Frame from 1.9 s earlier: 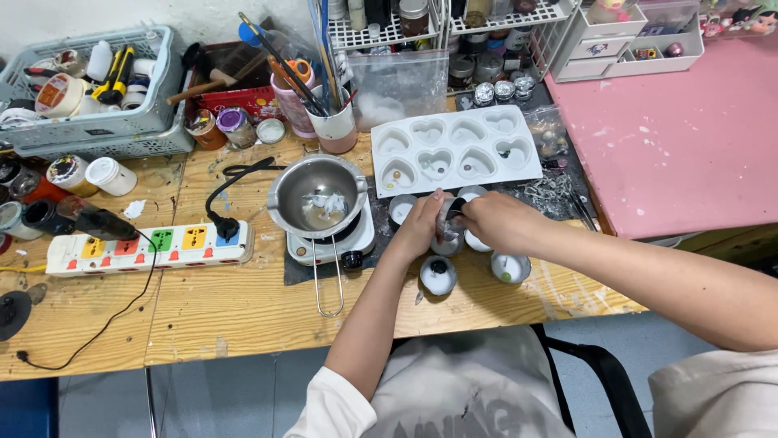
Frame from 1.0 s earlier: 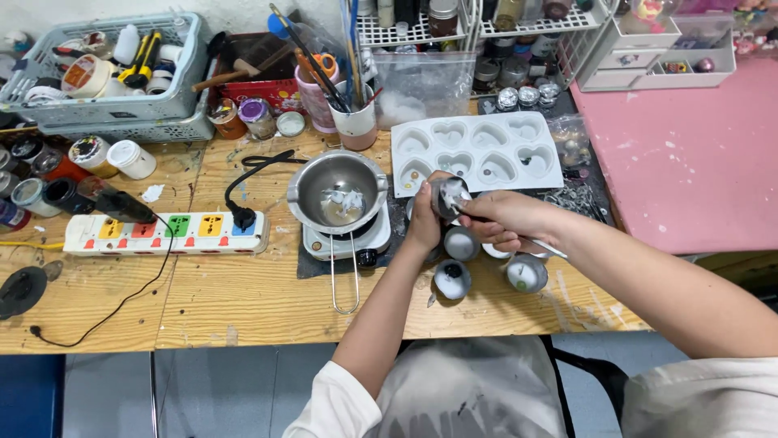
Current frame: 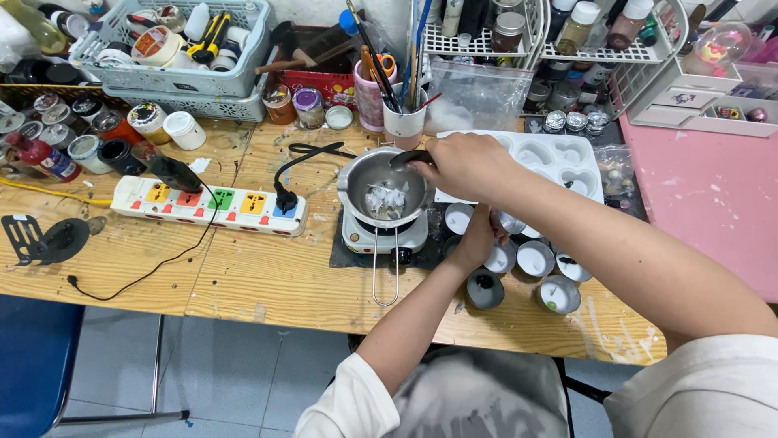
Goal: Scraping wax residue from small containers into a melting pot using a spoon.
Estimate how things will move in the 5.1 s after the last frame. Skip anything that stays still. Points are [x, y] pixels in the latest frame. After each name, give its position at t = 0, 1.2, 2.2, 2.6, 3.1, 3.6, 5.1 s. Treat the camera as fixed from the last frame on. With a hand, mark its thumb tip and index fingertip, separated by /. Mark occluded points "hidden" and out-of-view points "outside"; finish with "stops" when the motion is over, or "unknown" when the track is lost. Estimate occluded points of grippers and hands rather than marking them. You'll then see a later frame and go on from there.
metal spoon: [419, 157] [570, 194] [581, 205] [579, 203] [573, 203] [580, 190] [521, 228]
small metal cup with wax residue: [509, 220] [526, 208] [535, 209] [534, 209] [530, 211] [541, 198] [508, 229]
left hand: [486, 193]/[502, 214] [489, 248]/[495, 249] [470, 316]/[463, 302] [483, 317]/[482, 302] [383, 196]/[392, 176] [527, 193]/[524, 184] [499, 198]/[519, 217]
right hand: [414, 169]/[429, 159] [543, 207]/[544, 201] [553, 202]/[557, 205] [551, 203]/[554, 204] [546, 205]/[550, 206] [556, 194]/[557, 194] [544, 245]/[544, 238]

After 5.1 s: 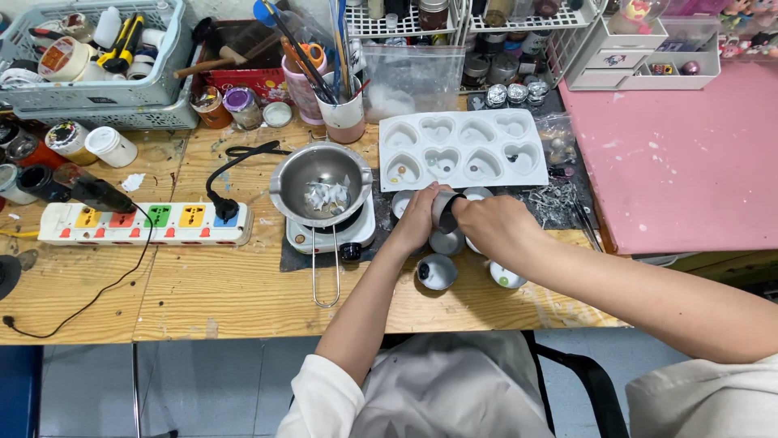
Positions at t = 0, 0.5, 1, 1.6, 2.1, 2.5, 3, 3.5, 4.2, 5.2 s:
metal spoon: [455, 209] [457, 214] [489, 240] [489, 232] [494, 228] [500, 220] [457, 205] [492, 233] [458, 206] [344, 166]
small metal cup with wax residue: [446, 212] [445, 211] [445, 208] [445, 198] [455, 205] [453, 204] [448, 205] [451, 204] [423, 189] hidden
left hand: [433, 182]/[456, 197] [434, 186]/[455, 205] [430, 184]/[455, 199] [427, 173]/[465, 179] [443, 184]/[458, 209] [439, 182]/[464, 187] [436, 183]/[464, 189] [432, 176]/[459, 192] [413, 181]/[430, 188] [423, 185]/[441, 182]
right hand: [478, 224]/[477, 216] [459, 222]/[464, 225] [448, 218]/[459, 241] [451, 206]/[454, 228] [453, 208]/[465, 234] [461, 207]/[478, 223] [482, 222]/[483, 213] [452, 213]/[456, 232] [416, 178]/[418, 207] [332, 193]/[341, 144]

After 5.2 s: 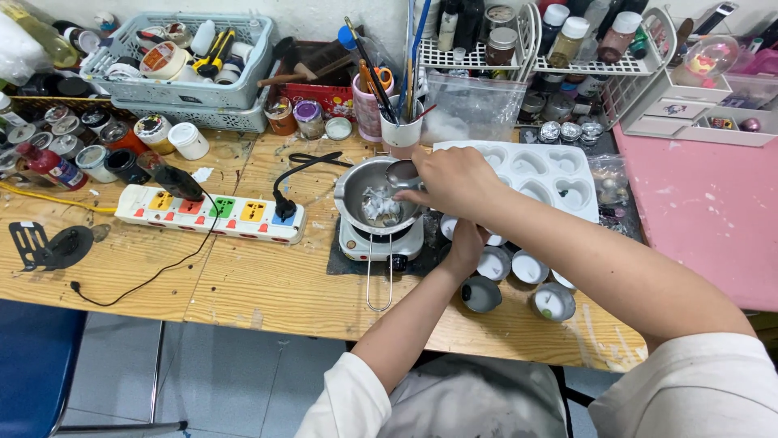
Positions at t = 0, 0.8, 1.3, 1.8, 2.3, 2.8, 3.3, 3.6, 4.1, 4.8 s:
metal spoon: [413, 173] [526, 206] [506, 229] [510, 235] [541, 264] [540, 261] [431, 171] [407, 171] [413, 169] [448, 168]
small metal cup with wax residue: hidden [495, 216] [495, 229] [501, 233] [497, 228] [488, 223] hidden hidden hidden hidden
left hand: [472, 203]/[491, 203] [474, 191]/[500, 199] [491, 201]/[505, 220] [496, 211]/[511, 231] [487, 208]/[509, 220] [476, 221]/[501, 210] [461, 196]/[482, 212] [474, 205]/[489, 217] [477, 207]/[494, 220] [488, 214]/[499, 220]
right hand: [400, 196]/[413, 153] [555, 224]/[535, 206] [530, 239]/[526, 228] [522, 250]/[517, 247] [500, 238]/[500, 254] [505, 232]/[502, 250] [424, 173]/[439, 183] [394, 196]/[411, 156] [395, 192]/[397, 139] [392, 189]/[432, 165]

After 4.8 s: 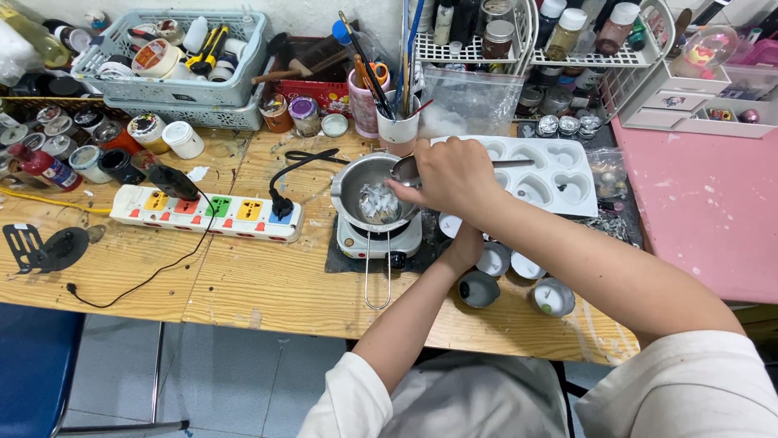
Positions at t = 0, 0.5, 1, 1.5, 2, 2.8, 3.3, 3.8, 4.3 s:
metal spoon: [450, 167] [441, 168] [417, 167] [458, 162] [528, 214] [509, 240] [537, 271] [541, 259] [543, 263]
left hand: [489, 213]/[500, 220] [498, 212]/[498, 228] [481, 197]/[497, 215] [476, 192]/[512, 213] [481, 199]/[514, 208] [484, 202]/[513, 222] [482, 202]/[514, 219] [481, 202]/[510, 199] [499, 198]/[508, 233]
right hand: [392, 188]/[434, 164] [418, 193]/[419, 157] [415, 185]/[406, 166] [462, 172]/[452, 164] [553, 229]/[561, 225] [525, 252]/[522, 246] [497, 237]/[501, 259] [505, 220]/[504, 239] [504, 230]/[513, 252]

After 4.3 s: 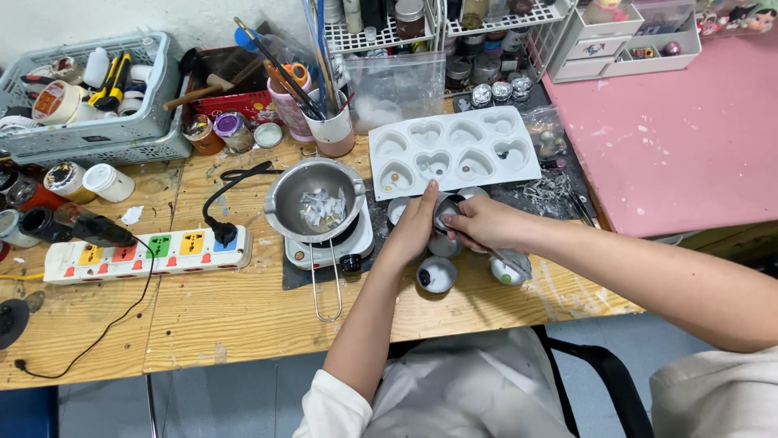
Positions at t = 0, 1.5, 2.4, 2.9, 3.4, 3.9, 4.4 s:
metal spoon: [484, 241] [342, 177] [347, 169] [436, 161] [438, 208] [445, 217] [449, 219]
small metal cup with wax residue: [447, 214] hidden [423, 208] [422, 194] [437, 210] [441, 216] [443, 218]
left hand: [432, 184]/[449, 216] [418, 188]/[435, 188] [391, 185]/[428, 182] [398, 181]/[437, 193] [420, 181]/[448, 203] [429, 188]/[449, 210] [432, 188]/[456, 210]
right hand: [441, 216]/[454, 236] [332, 187]/[354, 179] [334, 190]/[365, 160] [446, 165]/[447, 157] [474, 209]/[457, 198] [477, 239]/[457, 213] [460, 225]/[459, 224]

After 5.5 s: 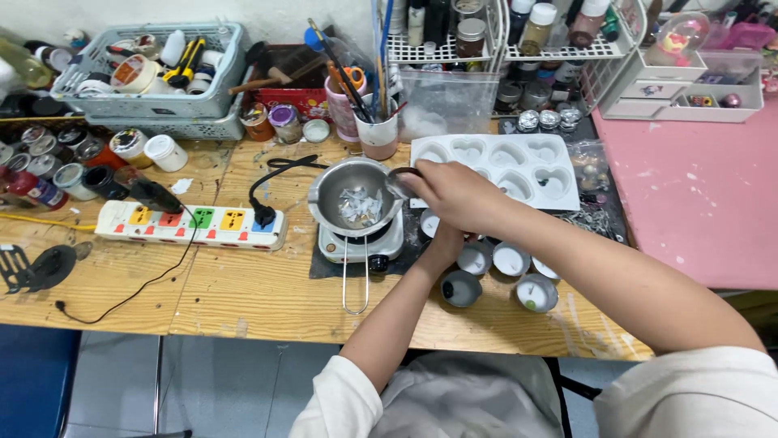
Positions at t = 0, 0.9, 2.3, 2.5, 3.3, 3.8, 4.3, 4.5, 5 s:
metal spoon: [411, 183] [494, 182] [480, 213] [477, 216] [482, 226] [498, 235] [383, 181] [397, 175] [521, 192]
small metal cup with wax residue: hidden [469, 215] [473, 216] [469, 217] [474, 223] [460, 206] [473, 209] [479, 211] [496, 215]
left hand: [468, 213]/[475, 224] [446, 193]/[475, 189] [455, 196]/[484, 209] [451, 197]/[480, 207] [457, 200]/[486, 212] [436, 195]/[465, 195] [456, 210]/[457, 190] [458, 200]/[468, 213] [452, 189]/[489, 197]
right hand: [404, 181]/[419, 189] [477, 200]/[484, 187] [497, 224]/[501, 226] [494, 236]/[496, 234] [497, 240]/[495, 236] [468, 205]/[468, 228] [374, 202]/[402, 171] [390, 192]/[413, 167] [512, 208]/[522, 202]

